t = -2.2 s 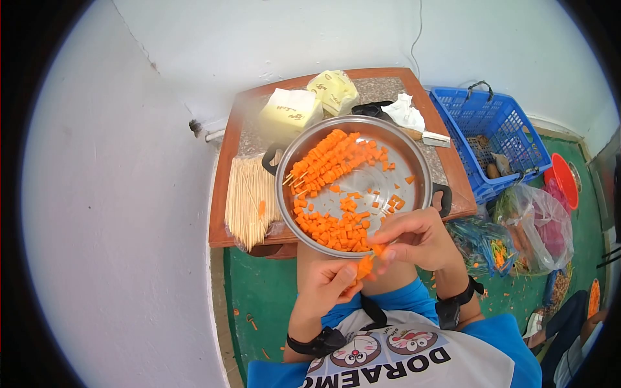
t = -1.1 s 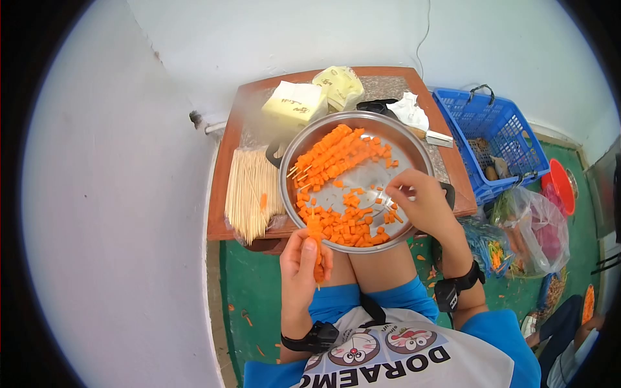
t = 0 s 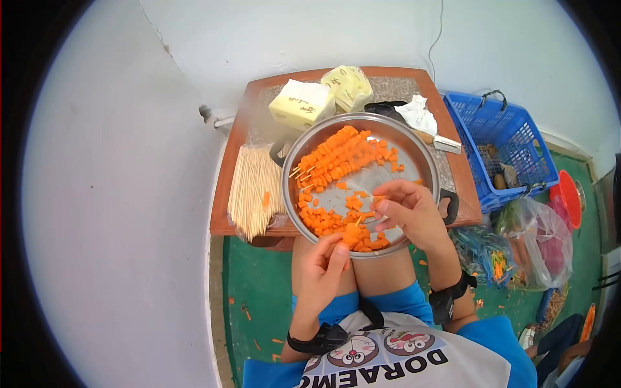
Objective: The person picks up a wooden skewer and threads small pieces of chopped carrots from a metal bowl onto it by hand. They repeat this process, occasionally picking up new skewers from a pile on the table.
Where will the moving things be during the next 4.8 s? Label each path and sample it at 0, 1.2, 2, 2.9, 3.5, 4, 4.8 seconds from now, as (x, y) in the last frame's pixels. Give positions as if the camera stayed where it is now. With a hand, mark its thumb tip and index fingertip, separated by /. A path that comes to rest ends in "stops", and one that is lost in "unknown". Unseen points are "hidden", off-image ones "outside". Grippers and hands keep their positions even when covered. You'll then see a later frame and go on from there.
wooden skewer loaded with carrot cubes: (346, 242) (353, 241) (352, 250) (349, 260) (357, 276) (350, 277) (367, 271)
carrot cube: (352, 230) (356, 226) (362, 237) (361, 249) (365, 264) (360, 265) hidden
carrot cube: (378, 202) (385, 206) (390, 217) (373, 232) (379, 248) (367, 259) (382, 242)
left hand: (343, 244)/(347, 234) (349, 249)/(352, 238) (355, 258)/(352, 246) (355, 272)/(350, 255) (359, 286)/(360, 271) (354, 286)/(350, 267) (356, 271)/(383, 276)
right hand: (382, 200)/(376, 192) (390, 204)/(383, 200) (402, 211)/(383, 207) (388, 225)/(362, 225) (389, 247)/(368, 238) (375, 262)/(360, 252) (389, 241)/(371, 233)

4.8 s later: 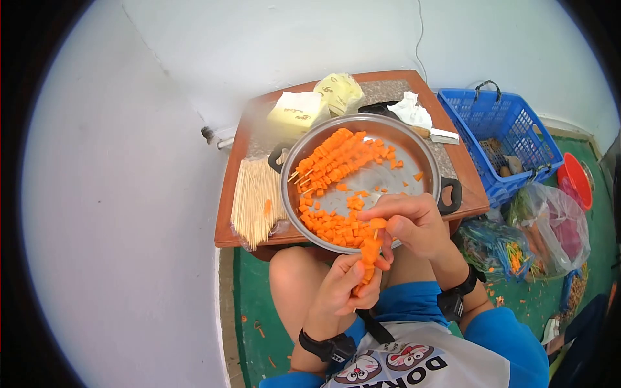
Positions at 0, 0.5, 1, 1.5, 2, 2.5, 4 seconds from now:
wooden skewer loaded with carrot cubes: (368, 262) (364, 251) (374, 258) (372, 255) (326, 252) (217, 251) (346, 288)
carrot cube: (377, 224) (375, 226) (386, 232) (381, 231) (325, 219) (165, 210) (350, 263)
left hand: (355, 261)/(386, 266) (369, 254)/(360, 241) (379, 267)/(393, 267) (372, 264)/(390, 264) (319, 250)/(342, 245) (191, 243)/(200, 203) (334, 282)/(361, 276)
right hand: (385, 222)/(365, 216) (382, 228)/(366, 215) (392, 238)/(378, 225) (389, 240)/(375, 226) (381, 219)/(368, 210) (381, 215)/(377, 209) (417, 255)/(393, 240)

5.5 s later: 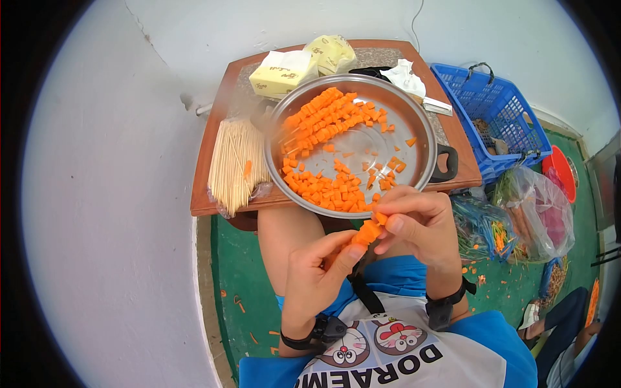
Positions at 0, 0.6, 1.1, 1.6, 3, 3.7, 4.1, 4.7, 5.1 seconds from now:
wooden skewer loaded with carrot cubes: (359, 242) (353, 237) (359, 251) (330, 240) (345, 243) (348, 248) (350, 248) (357, 253) (335, 225)
carrot cube: (381, 218) (373, 216) (382, 235) (339, 220) (360, 222) hidden hidden hidden hidden
carrot cube: hidden hidden hidden hidden (377, 213) (380, 221) (379, 223) (386, 236) (404, 184)
left hand: (360, 247)/(356, 231) (359, 242)/(352, 222) (365, 256)/(361, 242) (325, 240)/(337, 234) (349, 249)/(344, 236) (354, 253)/(344, 238) (357, 253)/(347, 238) (362, 259)/(360, 240) (335, 238)/(338, 215)
right hand: (392, 220)/(379, 203) (382, 223)/(373, 208) (389, 237)/(385, 229) (390, 145)/(386, 139) (388, 216)/(376, 202) (394, 212)/(378, 207) (393, 215)/(375, 208) (398, 235)/(387, 221) (422, 192)/(410, 179)

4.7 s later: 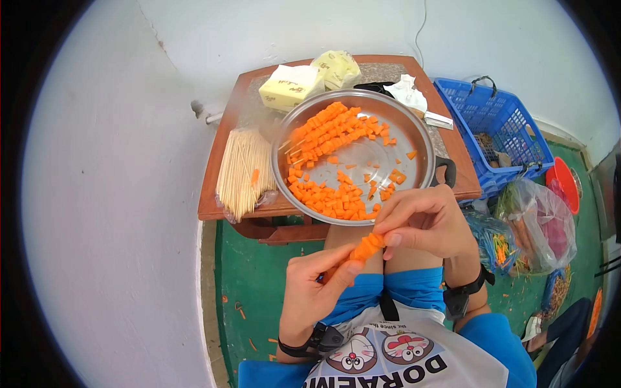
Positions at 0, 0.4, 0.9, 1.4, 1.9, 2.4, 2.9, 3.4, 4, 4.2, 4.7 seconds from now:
wooden skewer loaded with carrot cubes: (354, 257) (335, 230) (338, 114) (314, 122) stops
bare wooden skewer: hidden hidden hidden hidden hidden hidden (271, 268) (307, 270) (257, 250) (274, 251) (278, 257)
carrot cube: (379, 238) (398, 191) hidden hidden hidden hidden hidden hidden hidden hidden hidden
left hand: (358, 261)/(357, 244) (333, 241)/(337, 220) (348, 114)/(348, 98) (286, 110)/(278, 110) (261, 210)/(256, 204) (228, 216)/(224, 214) (232, 276)/(228, 269) (308, 287)/(310, 267) (271, 265)/(295, 265) (277, 269)/(298, 263) (278, 281)/(289, 273)
right hand: (391, 237)/(380, 224) (415, 199)/(404, 187) (442, 215)/(432, 217) (445, 223)/(438, 225) (420, 230)/(414, 233) (413, 238)/(408, 239) (345, 243)/(339, 228) (311, 279)/(315, 284) (349, 279)/(359, 274) (365, 173)/(364, 169) (368, 182)/(361, 179)

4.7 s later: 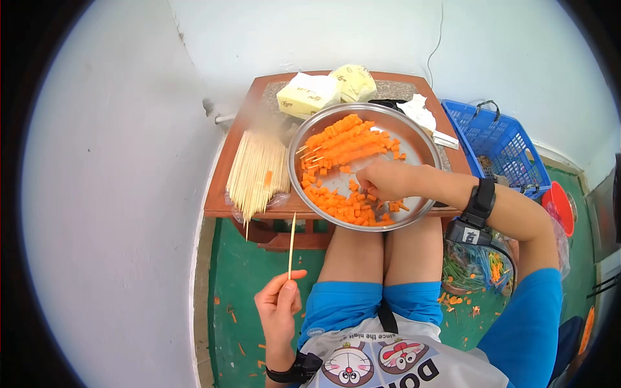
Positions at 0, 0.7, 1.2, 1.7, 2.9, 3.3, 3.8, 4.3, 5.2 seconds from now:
bare wooden skewer: (291, 256) (358, 254) (373, 265) (372, 269) (377, 276) (379, 283) (372, 269) (380, 274) (393, 253)
carrot cube: hidden (412, 221) (419, 231) (416, 237) (425, 254) (422, 256) (411, 240) (407, 255) (425, 234)
left hand: (290, 281)/(301, 273) (343, 270)/(342, 265) (355, 280)/(353, 277) (355, 283)/(354, 275) (369, 282)/(363, 280) (369, 286)/(377, 305) (367, 278)/(375, 284) (369, 278)/(374, 287) (371, 267)/(378, 272)
right hand: (380, 192)/(372, 189) (423, 217)/(403, 210) (431, 229)/(410, 223) (430, 230)/(404, 228) (426, 260)/(417, 245) (422, 263)/(413, 246) (414, 243)/(403, 233) (415, 251)/(407, 245) (423, 236)/(414, 231)

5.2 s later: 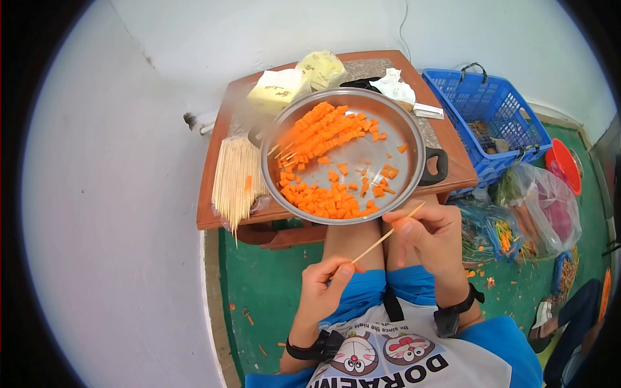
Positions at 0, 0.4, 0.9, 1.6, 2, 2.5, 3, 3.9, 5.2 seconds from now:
bare wooden skewer: (374, 245) (374, 243) (391, 219) (395, 216) (335, 245) (315, 212) (315, 197) (366, 253) (365, 250)
carrot cube: (399, 224) (393, 223) (375, 236) (362, 253) (323, 266) (299, 269) (273, 265) (311, 279) (297, 287)
carrot cube: hidden hidden hidden hidden hidden hidden hidden (454, 210) (441, 207)
left hand: (350, 263)/(361, 266) (349, 266)/(355, 272) (357, 260)/(367, 265) (356, 261)/(365, 272) (324, 269)/(338, 277) (288, 273)/(310, 283) (260, 269)/(277, 288) (296, 281)/(292, 302) (287, 287)/(286, 306)
right hand: (396, 227)/(386, 222) (398, 219)/(386, 220) (375, 239)/(365, 238) (363, 251)/(354, 247) (350, 269)/(341, 241) (359, 186)/(359, 183) (357, 183)/(361, 180) (459, 202)/(432, 196) (452, 209)/(429, 192)

